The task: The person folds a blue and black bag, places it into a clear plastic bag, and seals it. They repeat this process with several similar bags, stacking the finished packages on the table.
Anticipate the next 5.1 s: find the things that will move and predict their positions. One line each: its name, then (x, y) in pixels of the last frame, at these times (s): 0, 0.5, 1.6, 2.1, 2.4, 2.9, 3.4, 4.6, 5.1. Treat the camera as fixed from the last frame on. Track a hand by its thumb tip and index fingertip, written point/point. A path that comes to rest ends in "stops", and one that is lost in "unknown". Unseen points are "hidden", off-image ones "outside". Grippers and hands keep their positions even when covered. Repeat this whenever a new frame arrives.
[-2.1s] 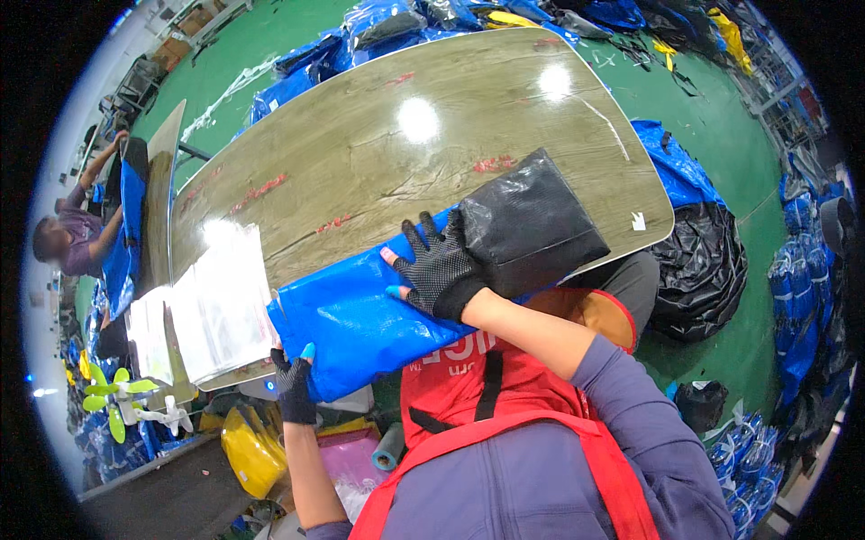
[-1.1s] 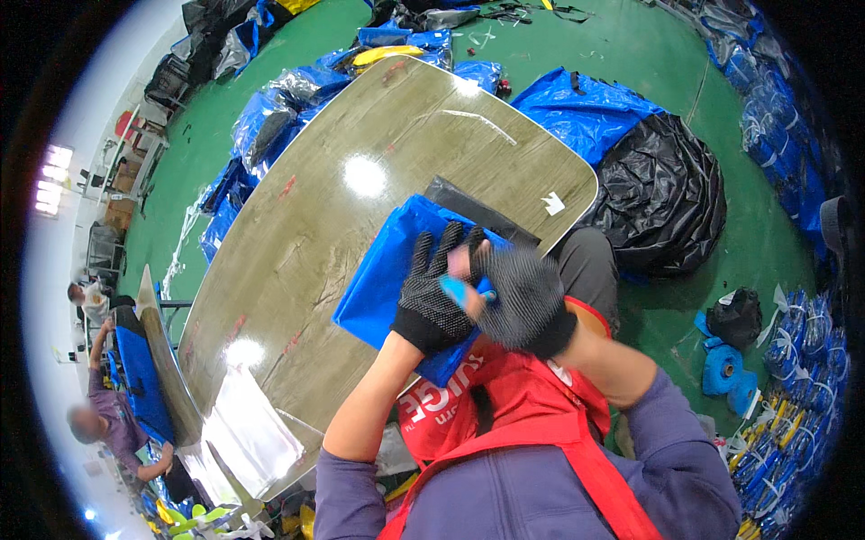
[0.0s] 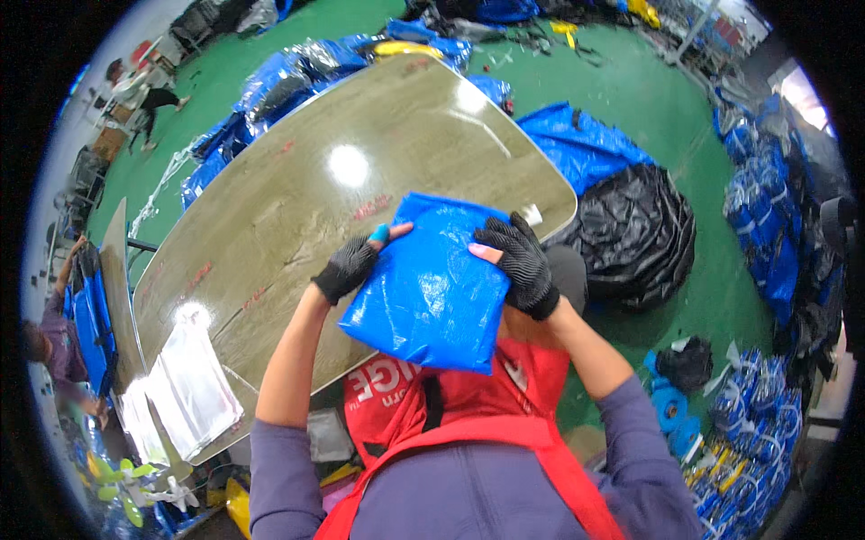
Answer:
folded blue and black bag: (432, 281) (417, 334) (403, 335) (428, 322) (433, 290) (399, 344) (375, 378) (407, 370) (422, 372)
clear plastic bag: (193, 385) (193, 385) (193, 385) (194, 382) (276, 300) (297, 294) (301, 287) (377, 278) (382, 284)
left hand: (381, 240)/(407, 228) (396, 382)/(377, 381) (281, 345)/(279, 330) (239, 343)/(238, 339) (346, 308)/(334, 301) (336, 315)/(331, 313) (341, 349)/(333, 333) (355, 405)/(359, 391) (359, 402)/(358, 395)
right hand: (485, 275)/(475, 249) (452, 343)/(445, 294) (437, 319)/(435, 301) (466, 307)/(462, 285) (478, 271)/(476, 248) (426, 333)/(425, 306) (388, 272)/(390, 274) (455, 387)/(452, 367) (462, 386)/(468, 360)

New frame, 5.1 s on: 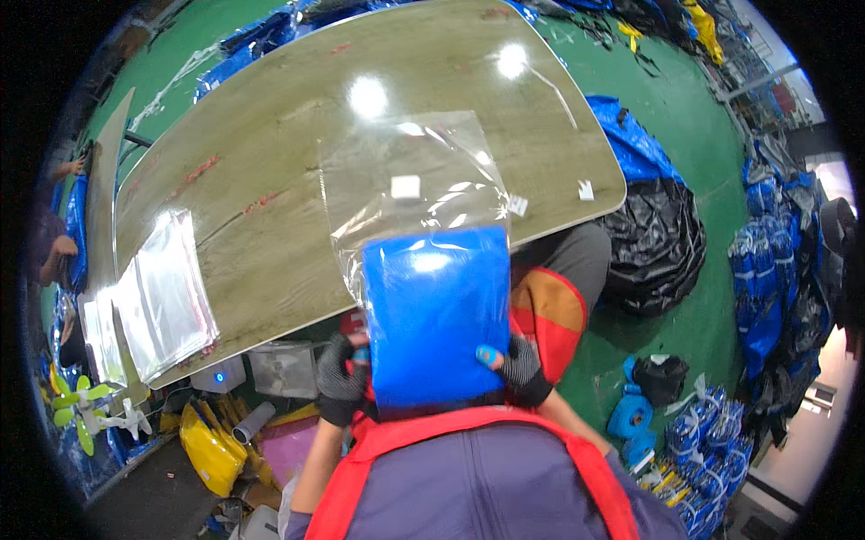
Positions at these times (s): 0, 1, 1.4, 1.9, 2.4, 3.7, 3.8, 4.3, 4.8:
folded blue and black bag: (437, 321) (432, 318) (433, 322) (425, 332) (425, 326) (426, 333) (433, 332) (422, 334) (419, 333)
clear plastic bag: (416, 216) (431, 226) (429, 249) (433, 265) (416, 267) (429, 303) (435, 302) (423, 313) (418, 324)
left hand: (360, 343)/(358, 334) (408, 386)/(394, 349) (401, 358)/(379, 296) (390, 353)/(387, 310) (378, 353)/(368, 324) (368, 337)/(366, 312) (376, 346)/(370, 309) (363, 322)/(369, 306) (357, 329)/(363, 311)
right hand: (480, 346)/(483, 319) (471, 349)/(483, 322) (493, 342)/(483, 300) (478, 340)/(468, 302) (483, 373)/(481, 327) (471, 332)/(462, 302) (478, 322)/(467, 298) (470, 326)/(457, 306) (462, 333)/(451, 313)

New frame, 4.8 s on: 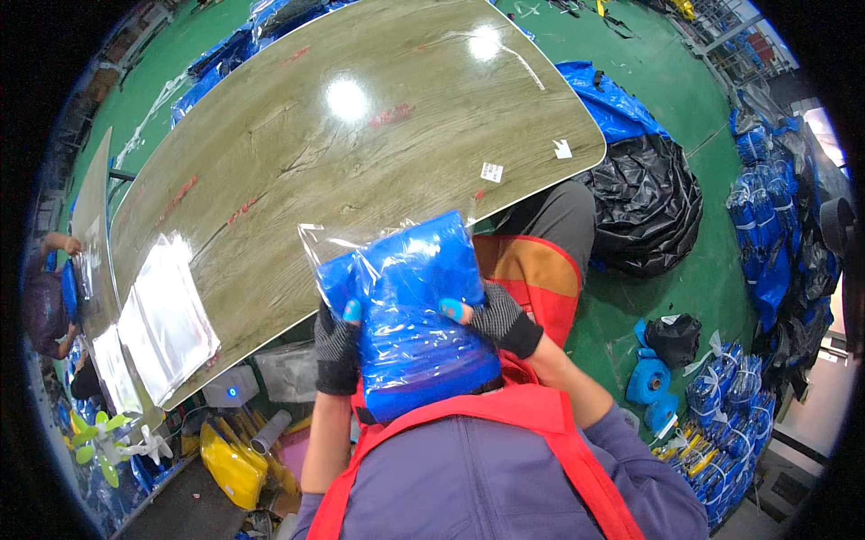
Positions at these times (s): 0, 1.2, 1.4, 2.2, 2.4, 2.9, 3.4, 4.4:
folded blue and black bag: (411, 316) (405, 264) (416, 280) (410, 283) (398, 296) (497, 258) (396, 197) (379, 53)
clear plastic bag: (404, 304) (414, 287) (423, 303) (410, 289) (399, 302) (506, 290) (396, 197) (362, 43)
left hand: (349, 320)/(355, 302) (347, 242)/(313, 209) (344, 293)/(304, 235) (321, 222)/(321, 210) (322, 264)/(333, 227) (370, 215)/(403, 191) (312, 211)/(274, 165) (118, 154)/(155, 123)
right hand: (452, 309)/(441, 292) (445, 231)/(444, 173) (473, 226)/(465, 215) (489, 204)/(458, 184) (438, 300)/(430, 201) (530, 126)/(453, 118) (456, 154)/(464, 109) outside

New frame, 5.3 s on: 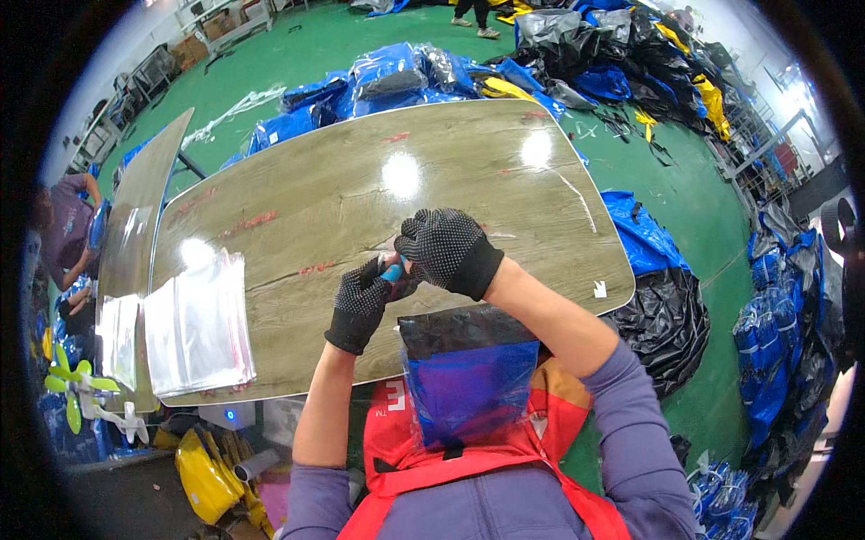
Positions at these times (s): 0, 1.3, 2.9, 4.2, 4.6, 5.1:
folded blue and black bag: (469, 375) (446, 364) (461, 371) hidden hidden hidden
large blue and black bag with straps: (651, 290) (651, 290) (651, 290) (637, 297) (649, 269) (631, 305)
thin adhesive liner strip: (395, 256) (427, 221) (596, 238) (596, 238) (596, 238) hidden
left hand: (390, 262)/(403, 257) (413, 233)/(423, 232) (351, 301)/(357, 274) (339, 324)/(348, 322) (481, 247)/(484, 222) (412, 158)/(432, 169)
right hand: (415, 254)/(418, 242) (441, 234)/(434, 223) (500, 325)/(478, 292) (582, 328)/(586, 329) (672, 233)/(671, 236) (543, 471)/(530, 447)

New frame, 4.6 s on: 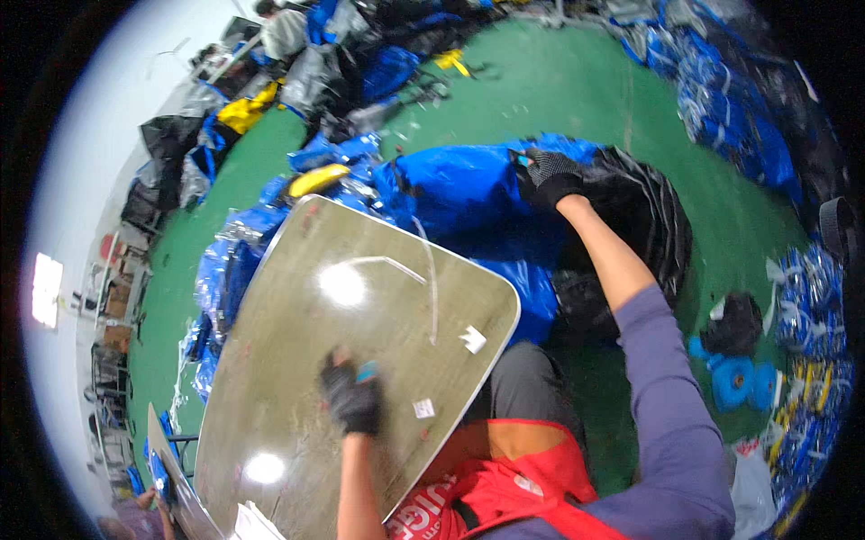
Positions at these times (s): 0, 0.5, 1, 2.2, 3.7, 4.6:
large blue and black bag with straps: (541, 216) (459, 401) (481, 466) (355, 502) (266, 497) (309, 448)
left hand: (366, 377)/(348, 357) (251, 383)/(277, 363) (344, 476)/(329, 442) outside/(278, 537) (431, 457)/(412, 425) (230, 480)/(224, 471)
right hand: (523, 162)/(528, 163) outside/(502, 536) outside/(485, 537) (440, 324)/(458, 283) (312, 356)/(288, 327) (373, 326)/(351, 289)

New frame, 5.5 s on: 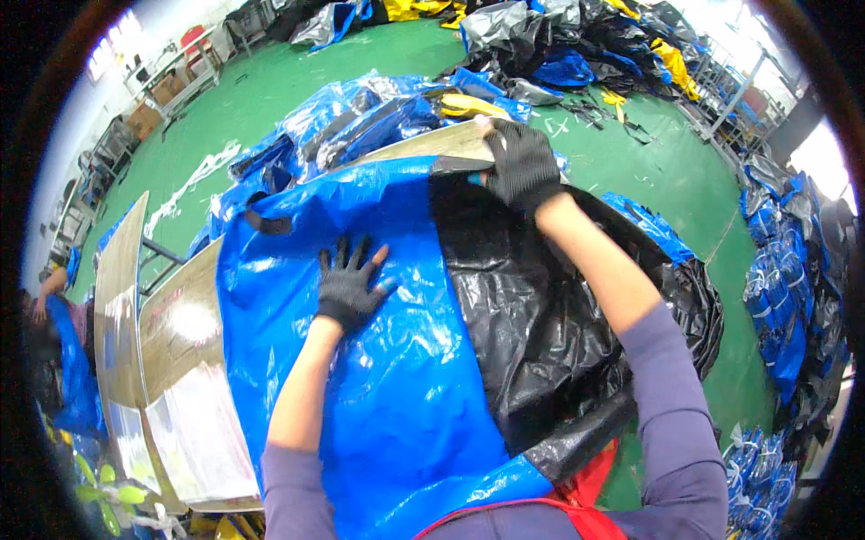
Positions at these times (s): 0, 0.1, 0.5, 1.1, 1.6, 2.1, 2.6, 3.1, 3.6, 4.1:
large blue and black bag with straps: (439, 337) (445, 328) (456, 389) (449, 401) (436, 404) (437, 403) (448, 402) (455, 365) (489, 372) (444, 378)
left hand: (392, 289)/(380, 247) (422, 288)/(418, 248) (180, 343)/(163, 334) (281, 362)/(264, 340) (226, 357)/(232, 356) (225, 369)/(222, 378) (313, 354)/(294, 318) (465, 325)/(457, 281) (566, 385)/(579, 334) (532, 364)/(549, 327)
right hand: (485, 159)/(481, 131) (478, 163)/(486, 151) (526, 356)/(507, 346) (536, 328)/(529, 279) (544, 330)/(532, 282) (543, 326)/(532, 279) (543, 325)/(528, 287) (517, 242)/(503, 200) (608, 442)/(596, 429) (603, 351)/(595, 337)

